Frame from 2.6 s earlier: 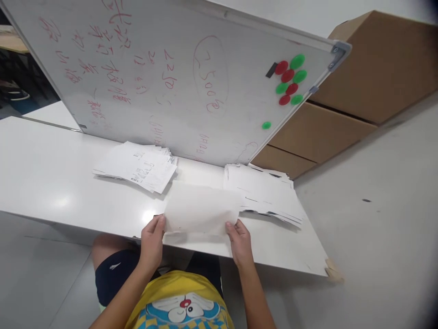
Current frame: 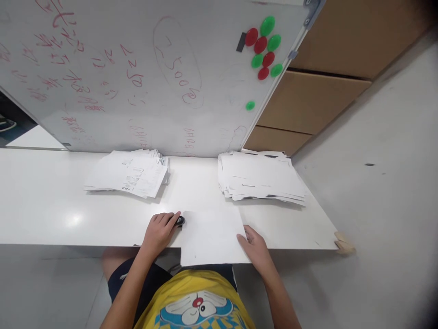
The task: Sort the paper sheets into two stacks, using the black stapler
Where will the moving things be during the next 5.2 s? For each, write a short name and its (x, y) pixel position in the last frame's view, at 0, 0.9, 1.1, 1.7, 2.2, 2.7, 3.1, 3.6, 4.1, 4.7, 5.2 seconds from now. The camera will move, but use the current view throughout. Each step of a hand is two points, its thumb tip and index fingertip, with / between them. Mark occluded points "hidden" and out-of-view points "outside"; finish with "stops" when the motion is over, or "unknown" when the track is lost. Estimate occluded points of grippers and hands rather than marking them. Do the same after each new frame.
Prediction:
blank white paper sheets: (214, 238) (202, 233) (223, 210) (251, 172) (259, 176) stops
printed paper sheets with handwriting: (128, 174) (128, 174) (128, 174) (126, 173) (148, 183) (207, 215) (230, 229) (238, 217) (250, 230) (278, 229) (237, 222)
white paper sheets with faint marks: hidden hidden hidden hidden hidden hidden hidden hidden hidden (220, 204) (119, 176)
left hand: (174, 223)/(180, 212) (179, 222)/(182, 211) (178, 223)/(181, 210) (149, 196)/(146, 182) (142, 201)/(157, 193) (216, 245)/(234, 238) (205, 220)/(196, 200) (208, 212)/(209, 212) (216, 219)/(217, 218) (183, 204)/(187, 199) (134, 182)/(127, 166)
right hand: (236, 234)/(233, 230) (228, 226)/(224, 224) (250, 204)/(247, 199) (276, 169)/(289, 158) (227, 215)/(224, 210) (231, 221)/(224, 213) (260, 230)/(256, 223) (271, 223)/(269, 217) (276, 224)/(279, 217) (291, 230)/(298, 221) (256, 225)/(262, 220)

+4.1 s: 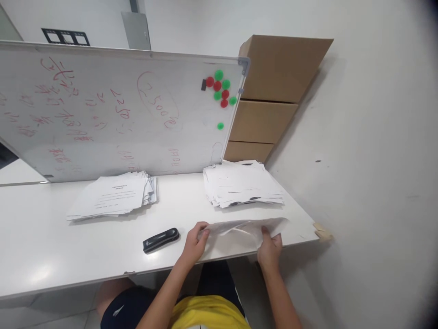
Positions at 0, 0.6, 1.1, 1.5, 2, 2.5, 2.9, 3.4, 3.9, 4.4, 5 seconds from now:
printed paper sheets with handwriting: (243, 237) (266, 231) (230, 231) (234, 232) (232, 238) (210, 243) (210, 244) (213, 243) (208, 248) (205, 248) (236, 201)
white paper sheets with faint marks: hidden (211, 214) (110, 200) (97, 204) stops
left hand: (207, 229)/(209, 228) (175, 218)/(178, 214) (126, 203)/(118, 188) (208, 238)/(209, 228) (199, 248)/(206, 247) (180, 241)/(180, 228) (177, 242)/(174, 225) (172, 240)/(176, 229) stops
right hand: (263, 225)/(266, 219) (276, 228)/(282, 220) (246, 230)/(251, 225) (246, 230)/(256, 222) (244, 238)/(245, 225) (231, 239)/(229, 229) (232, 240)/(232, 230) (230, 239)/(230, 230) (225, 240)/(223, 233) (220, 240)/(219, 232) (248, 204)/(253, 198)

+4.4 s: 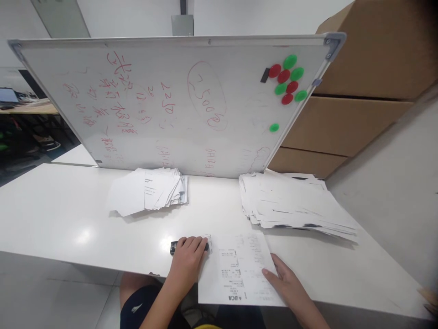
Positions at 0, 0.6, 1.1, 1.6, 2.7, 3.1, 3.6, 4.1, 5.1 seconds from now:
black stapler: (190, 246) (186, 251) (186, 254) (191, 259) stops
printed paper sheets with handwriting: (240, 269) (283, 220) (287, 198) (295, 200) stops
white paper sheets with faint marks: (134, 193) (134, 193) (134, 193) (134, 193) (144, 188) (143, 189) (144, 189) (144, 189) (230, 245)
left hand: (203, 249)/(209, 240) (201, 252)/(207, 239) (202, 255)/(210, 241) (138, 210)/(148, 195) (152, 206)/(160, 197) (164, 204)/(167, 197) (169, 199)/(168, 193) (167, 197)/(168, 194) (204, 240)/(200, 236)
right hand: (261, 266)/(257, 254) (304, 228)/(308, 221) (316, 199)/(327, 190) (274, 258)/(272, 247) (255, 255)/(248, 243) (254, 255)/(247, 243) (253, 255)/(247, 244) (254, 254)/(247, 243) (259, 272)/(254, 244)

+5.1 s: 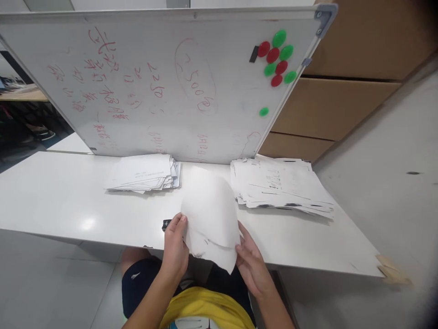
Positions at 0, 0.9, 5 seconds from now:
white paper sheets with faint marks: (209, 218) (225, 232) (245, 277)
left hand: (187, 215)/(186, 213) (190, 228)/(191, 227) (196, 251)/(203, 235)
right hand: (237, 240)/(237, 220) (278, 238)/(278, 227) unknown

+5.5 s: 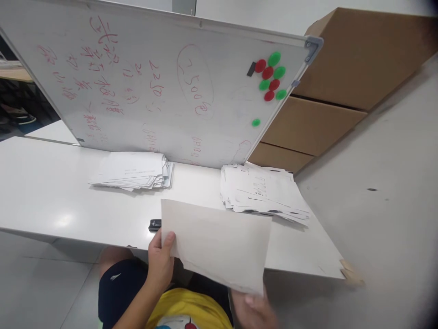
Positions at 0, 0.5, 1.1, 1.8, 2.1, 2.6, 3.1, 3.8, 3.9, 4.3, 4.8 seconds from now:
black stapler: (156, 225) (156, 225) (156, 225) (173, 223) (171, 222) (173, 219) (173, 217) (172, 217) (172, 218) (171, 220) (164, 230)
white paper sheets with faint marks: (216, 245) (225, 233) (234, 248) (216, 249) (214, 242) (208, 244) (213, 245) (207, 245) (206, 248) (209, 239) (259, 189)
left hand: (172, 231)/(173, 227) (192, 231)/(176, 212) (201, 238)/(207, 239) (173, 224)/(182, 218) (173, 224)/(181, 217) (175, 224)/(182, 216) (176, 223)/(181, 214) (181, 225)/(186, 216) (182, 225)/(186, 216) (180, 224)/(185, 213) (165, 229)/(171, 216)
right hand: (252, 294)/(238, 259) (248, 241)/(247, 236) (254, 250)/(252, 253) (240, 252)/(234, 240) (237, 247)/(232, 237) (230, 252)/(227, 240) (236, 254)/(232, 242) (230, 250)/(226, 243) (230, 250)/(227, 243) (238, 227)/(233, 225) (284, 189)/(281, 188)

